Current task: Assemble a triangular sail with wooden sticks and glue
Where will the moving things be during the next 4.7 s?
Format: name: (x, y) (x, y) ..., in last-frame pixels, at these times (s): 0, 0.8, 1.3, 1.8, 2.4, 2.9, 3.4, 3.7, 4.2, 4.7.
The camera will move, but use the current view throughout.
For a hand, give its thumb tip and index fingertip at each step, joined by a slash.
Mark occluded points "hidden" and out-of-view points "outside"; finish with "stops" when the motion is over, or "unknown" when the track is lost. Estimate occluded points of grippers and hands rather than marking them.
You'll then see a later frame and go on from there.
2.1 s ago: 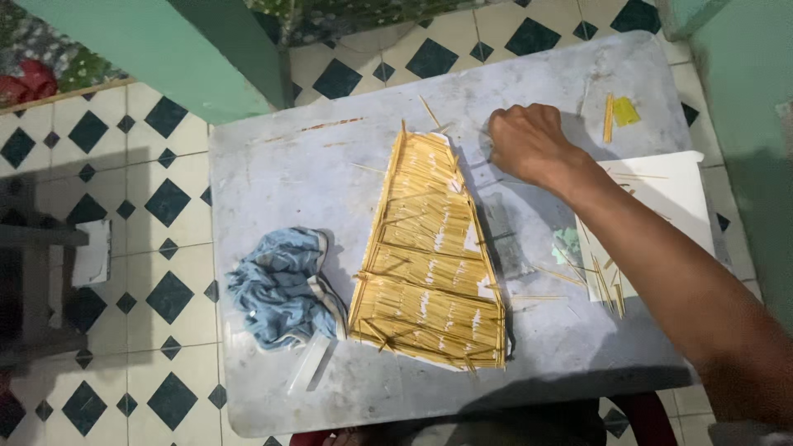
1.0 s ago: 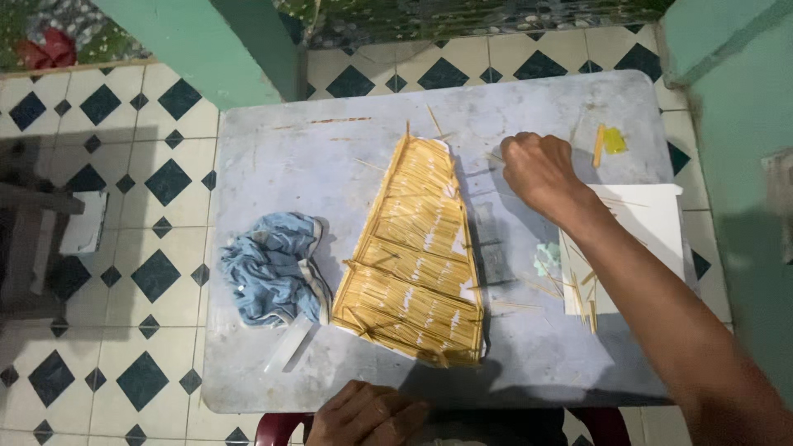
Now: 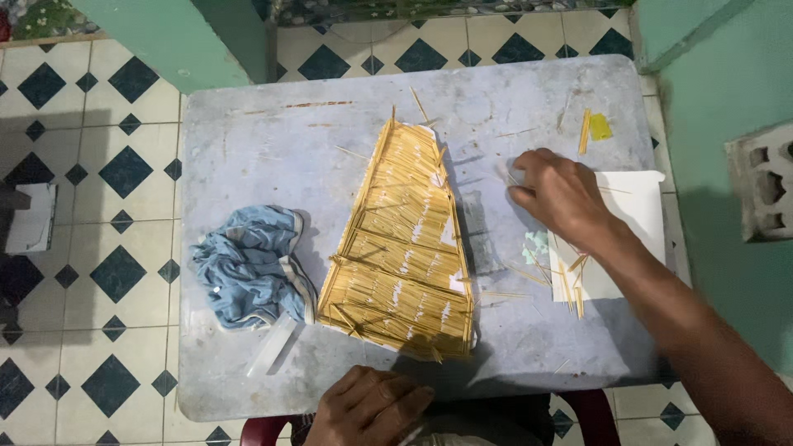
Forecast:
small bunch of thin wooden sticks: (507, 177) (496, 180) (543, 182) (498, 173) (501, 199) (618, 293) (566, 324) (563, 335) (559, 318) (590, 328)
left hand: (418, 406)/(430, 391) outside/(427, 430) (540, 338)/(549, 331) (533, 280)/(528, 277) (531, 279)/(528, 284) (569, 302)/(567, 294) (564, 333)/(562, 331) (565, 343)/(562, 345) (546, 318)/(542, 312) (585, 337)/(583, 334)
right hand: (515, 194)/(519, 168) (515, 193)/(520, 188) (545, 202)/(552, 199) (502, 187)/(507, 181) (507, 202)/(519, 204) (611, 300)/(616, 299) (566, 334)/(571, 331) (556, 341)/(563, 339) (562, 328)/(558, 336) (585, 326)/(586, 329)

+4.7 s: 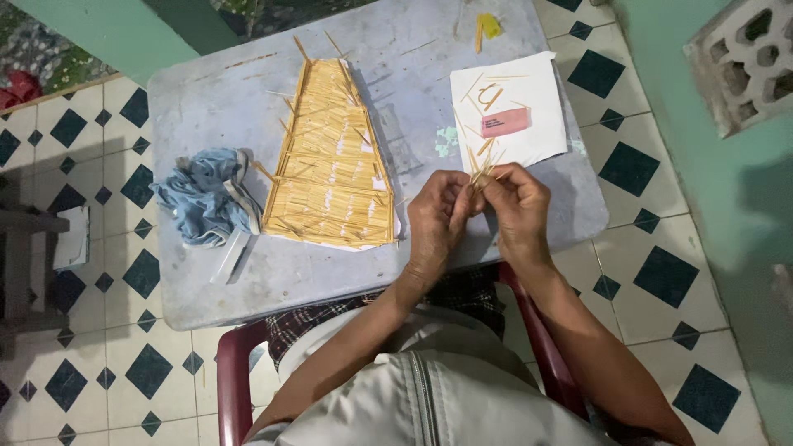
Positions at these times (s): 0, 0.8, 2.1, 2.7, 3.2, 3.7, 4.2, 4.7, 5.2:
small bunch of thin wooden sticks: (481, 177) (484, 187) (487, 208) (463, 203) (460, 200) (458, 200) (466, 205) stops
left hand: (477, 185)/(477, 185) (475, 181)/(480, 162) (485, 209)/(479, 205) (458, 204)/(459, 201) (455, 207)/(459, 201) (456, 203)/(454, 197) (466, 207)/(467, 204) stops
right hand: (477, 177)/(480, 180) (484, 200)/(489, 198) (489, 219)/(482, 211) (484, 226)/(485, 218) (493, 225)/(498, 221) (494, 210)/(496, 210) (474, 210)/(469, 210) (498, 244)/(483, 235) (475, 205)/(474, 198)

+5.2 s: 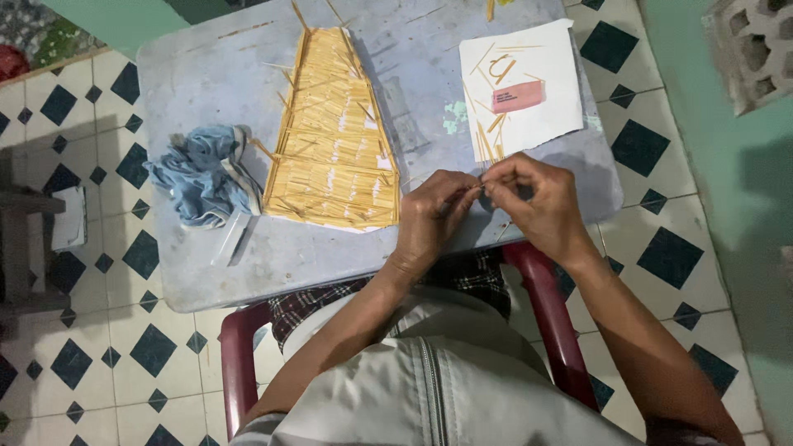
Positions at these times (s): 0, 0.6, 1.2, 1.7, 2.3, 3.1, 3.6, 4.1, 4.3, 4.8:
small bunch of thin wooden sticks: (482, 185) (484, 186) (480, 193) (488, 193) (502, 182) (549, 175) (556, 170) (533, 172) (535, 173) (545, 168)
left hand: (480, 189)/(479, 188) (483, 191)/(485, 187) (481, 196)/(484, 193) (487, 203)/(487, 191) (491, 199)/(492, 196) (488, 151)/(492, 146) (490, 153)/(489, 155) (514, 183)/(513, 179) (514, 187)/(513, 181) (507, 173)/(507, 172)
right hand: (486, 184)/(485, 177) (491, 185)/(486, 182) (488, 189)/(483, 192) (491, 191)/(488, 188) (503, 182)/(499, 179) (544, 174)/(540, 181) (549, 171)/(545, 178) (534, 170)/(532, 176) (531, 172)/(530, 178) (549, 160)/(546, 164)

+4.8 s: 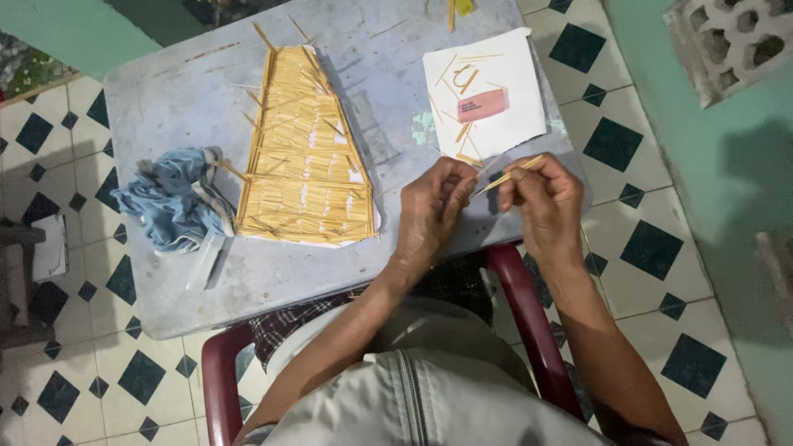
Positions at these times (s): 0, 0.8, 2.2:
small bunch of thin wooden sticks: (509, 175) (491, 207) (275, 319)
left hand: (472, 182)/(472, 181) (483, 221)/(480, 225) (221, 352)/(216, 343)
right hand: (512, 168)/(510, 171) (484, 211)/(479, 216) (286, 314)/(287, 320)

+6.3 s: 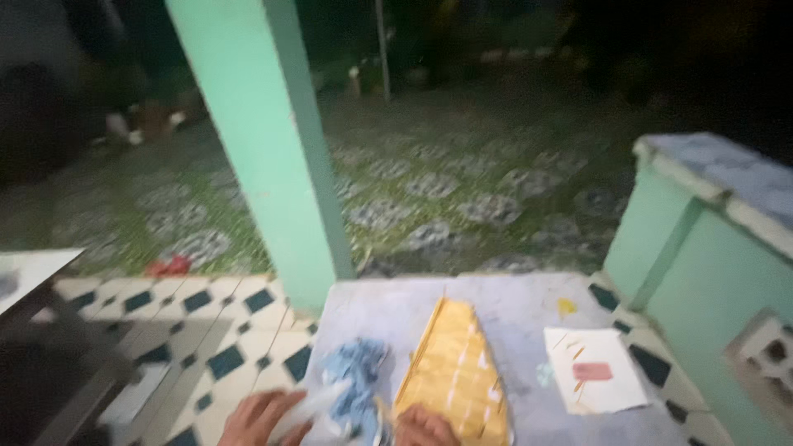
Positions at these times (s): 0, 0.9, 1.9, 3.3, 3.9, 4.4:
small bunch of thin wooden sticks: hidden (386, 413) (362, 402) (358, 398) (359, 405) (364, 401)
translucent glue bottle with blue label: (310, 409) (348, 414) (325, 400) (331, 393) (333, 391) (336, 388)
left hand: (306, 424)/(301, 394) (345, 427)/(341, 403) (317, 405)/(317, 390) (316, 399)/(320, 388) (318, 398)/(320, 385) (327, 397)/(320, 383)
right hand: (400, 421)/(399, 430) (398, 422)/(402, 431) (373, 412)/(377, 421) (370, 415)/(376, 421) (373, 422)/(375, 423) (378, 417)/(381, 417)

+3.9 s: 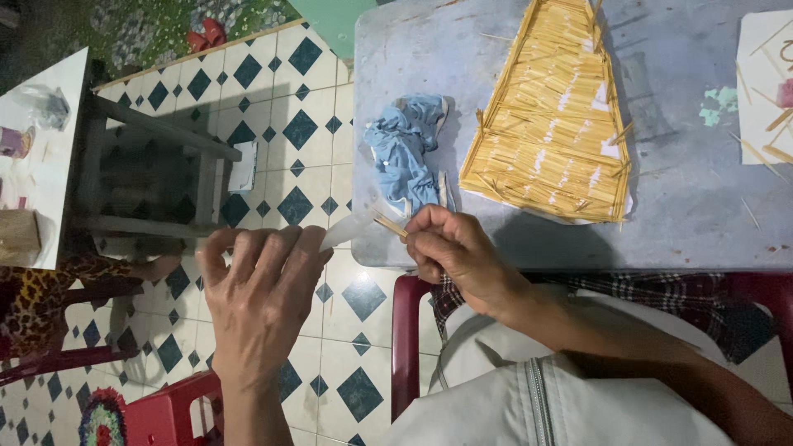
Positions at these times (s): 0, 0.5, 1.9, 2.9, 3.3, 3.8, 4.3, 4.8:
small bunch of thin wooden sticks: (392, 225) (397, 219) (376, 261) (405, 222) (402, 225) (395, 260) (388, 257) (400, 221)
translucent glue bottle with blue label: (338, 233) (338, 233) (288, 166) (348, 248) (342, 247) (325, 196) (333, 197) (352, 244)
left hand: (322, 242)/(315, 234) (329, 246)/(313, 232) (289, 193)/(295, 167) (345, 258)/(333, 240) (339, 259)/(327, 240) (314, 210)/(337, 196) (321, 205)/(341, 198) (354, 249)/(348, 242)
right hand: (413, 241)/(415, 243) (419, 235)/(422, 236) (394, 274)/(387, 272) (421, 231)/(413, 247) (419, 232)/(415, 247) (406, 263)/(400, 271) (406, 261)/(395, 256) (412, 228)/(413, 242)

